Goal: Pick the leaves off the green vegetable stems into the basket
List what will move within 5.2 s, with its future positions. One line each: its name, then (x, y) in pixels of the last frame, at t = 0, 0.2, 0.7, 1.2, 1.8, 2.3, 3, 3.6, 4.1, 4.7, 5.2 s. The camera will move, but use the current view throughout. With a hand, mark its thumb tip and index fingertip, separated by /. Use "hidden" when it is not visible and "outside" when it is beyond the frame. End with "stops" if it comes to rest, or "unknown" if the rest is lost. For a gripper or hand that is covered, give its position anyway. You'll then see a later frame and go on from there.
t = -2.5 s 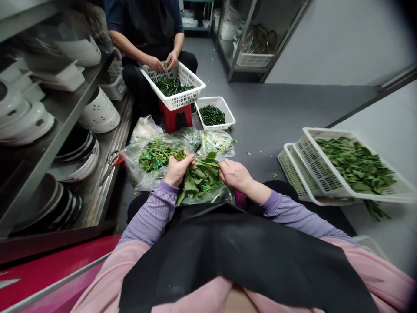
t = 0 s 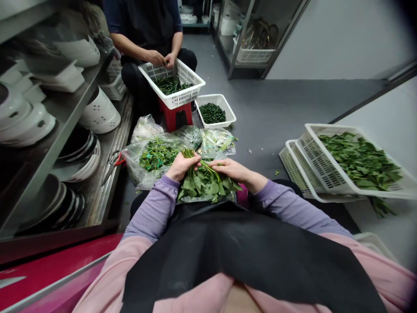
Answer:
bunch of leafy green stems: (196, 175) (195, 175) (196, 175) (185, 165) (183, 165) (200, 174) (204, 175) (201, 176) (200, 173) (194, 169) (168, 162)
handful of green leaves: (225, 181) (220, 184) (221, 186) (208, 178) (243, 176) (222, 173) (218, 175) (227, 176) (220, 186) (210, 170) (249, 166)
left hand: (248, 156)/(245, 159) (248, 155)/(244, 157) (248, 155)/(245, 157) (227, 147)/(225, 151) (225, 143)/(225, 143) (253, 156)/(254, 154) (256, 159)/(256, 158) (248, 153)/(246, 156) (247, 151)/(243, 155) (238, 146)/(235, 151) (208, 137)/(207, 143)
right hand: (258, 167)/(252, 168) (258, 168)/(253, 166) (259, 169)/(261, 175) (254, 171)/(256, 174) (274, 163)/(271, 161) (256, 164)/(255, 164) (259, 165)/(258, 167) (264, 165)/(261, 165) (257, 172)/(257, 170) (252, 152)/(251, 156) (289, 141)/(287, 145)

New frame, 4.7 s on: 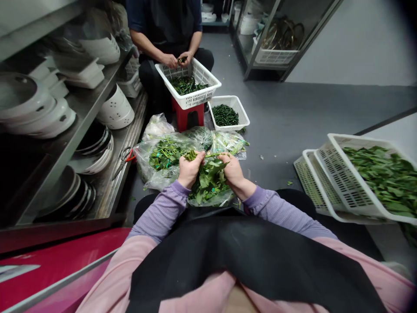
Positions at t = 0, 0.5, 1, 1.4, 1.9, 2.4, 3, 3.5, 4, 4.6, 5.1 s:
bunch of leafy green stems: (204, 170) (180, 161) (192, 168) (207, 179) (205, 178) (208, 179) (205, 180) (207, 177) (176, 160) (208, 182) (211, 180)
handful of green leaves: (220, 172) (259, 171) (252, 180) (225, 186) (236, 178) (245, 181) (230, 189) (233, 187) (249, 174) (222, 189) (227, 185)
left hand: (250, 151)/(247, 155) (219, 139)/(218, 144) (237, 143)/(235, 149) (261, 154)/(261, 159) (262, 164)/(261, 162) (264, 162)/(261, 164) (259, 160)/(255, 159) (259, 158)/(254, 161) (222, 142)/(216, 142) (260, 152)/(262, 159) (267, 164)/(266, 161)
right hand: (265, 158)/(262, 161) (305, 149)/(302, 153) (283, 168)/(284, 167) (256, 173)/(256, 168) (271, 166)/(272, 167) (268, 173)/(264, 176) (268, 180)/(267, 178) (269, 174)/(267, 175) (289, 157)/(289, 162) (253, 174)/(255, 168) (265, 169)/(262, 169)

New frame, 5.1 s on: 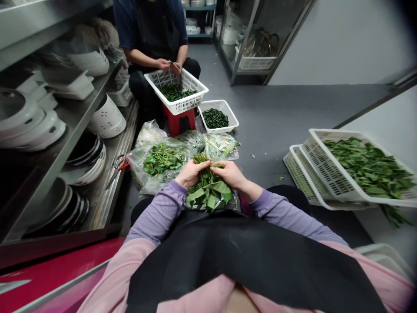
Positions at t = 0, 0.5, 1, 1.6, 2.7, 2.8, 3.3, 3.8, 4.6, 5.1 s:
bunch of leafy green stems: (205, 183) (197, 183) (194, 183) (169, 179) (180, 174) (181, 174) (183, 179) (185, 178) (190, 182) (162, 170)
handful of green leaves: (222, 186) (225, 180) (220, 181) (214, 180) (239, 171) (241, 170) (214, 181) (216, 159) (223, 183) (232, 173)
left hand: (257, 162)/(256, 160) (252, 161)/(248, 162) (249, 156)/(246, 160) (220, 146)/(220, 148) (223, 144)/(221, 149) (225, 145)/(223, 150) (238, 153)/(231, 157) (234, 148)/(230, 155) (245, 156)/(244, 158) (211, 143)/(208, 147)
right hand: (256, 168)/(254, 168) (266, 162)/(267, 163) (252, 166)/(252, 168) (236, 162)/(235, 163) unknown

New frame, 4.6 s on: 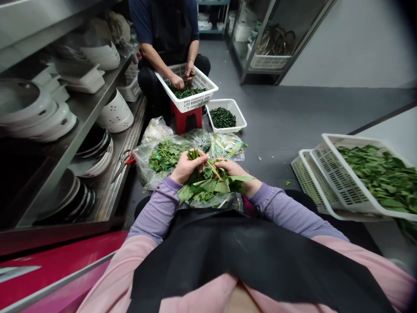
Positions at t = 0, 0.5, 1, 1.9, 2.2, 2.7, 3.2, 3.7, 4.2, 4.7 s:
bunch of leafy green stems: (197, 178) (170, 164) (207, 177) (206, 181) (203, 180) (200, 170) (209, 169) (210, 173) (215, 173) (213, 175)
handful of green leaves: (229, 182) (238, 172) (222, 183) (235, 178) (249, 182) (262, 176) (276, 165) (253, 178) (254, 183) (254, 188)
left hand: (254, 156)/(252, 158) (218, 140)/(215, 144) (253, 148)/(256, 153) (261, 158)/(260, 162) (253, 152)/(253, 155) (246, 149)/(248, 149) (248, 154)/(251, 151) (255, 160)/(257, 158) (260, 158)/(261, 158) (259, 158)/(260, 157)
right hand: (258, 164)/(258, 166) (278, 156)/(279, 161) (252, 166)/(252, 162) (263, 168)/(261, 170) (273, 174)/(270, 173) (295, 165)/(289, 163) (307, 158)/(299, 157) (279, 175)/(274, 176) unknown

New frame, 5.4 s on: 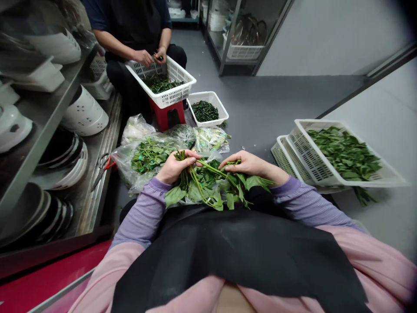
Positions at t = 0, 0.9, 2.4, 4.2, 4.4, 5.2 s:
bunch of leafy green stems: (195, 178) (197, 179) (154, 166) hidden (190, 135) hidden
handful of green leaves: (246, 182) hidden (240, 189) (249, 146) (291, 139) hidden
left hand: (242, 158)/(244, 157) (241, 158)/(244, 156) (201, 149)/(198, 144) unknown

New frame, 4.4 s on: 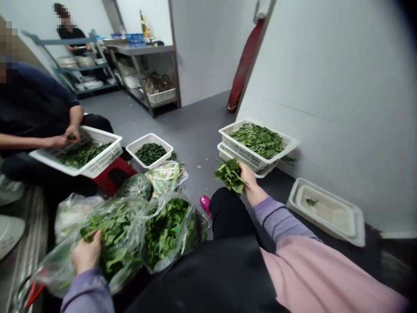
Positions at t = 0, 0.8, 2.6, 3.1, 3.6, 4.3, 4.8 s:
bunch of leafy green stems: (112, 237) hidden outside outside (104, 312) outside outside
small sprig of green leaves: hidden hidden hidden hidden hidden (141, 281) (133, 266)

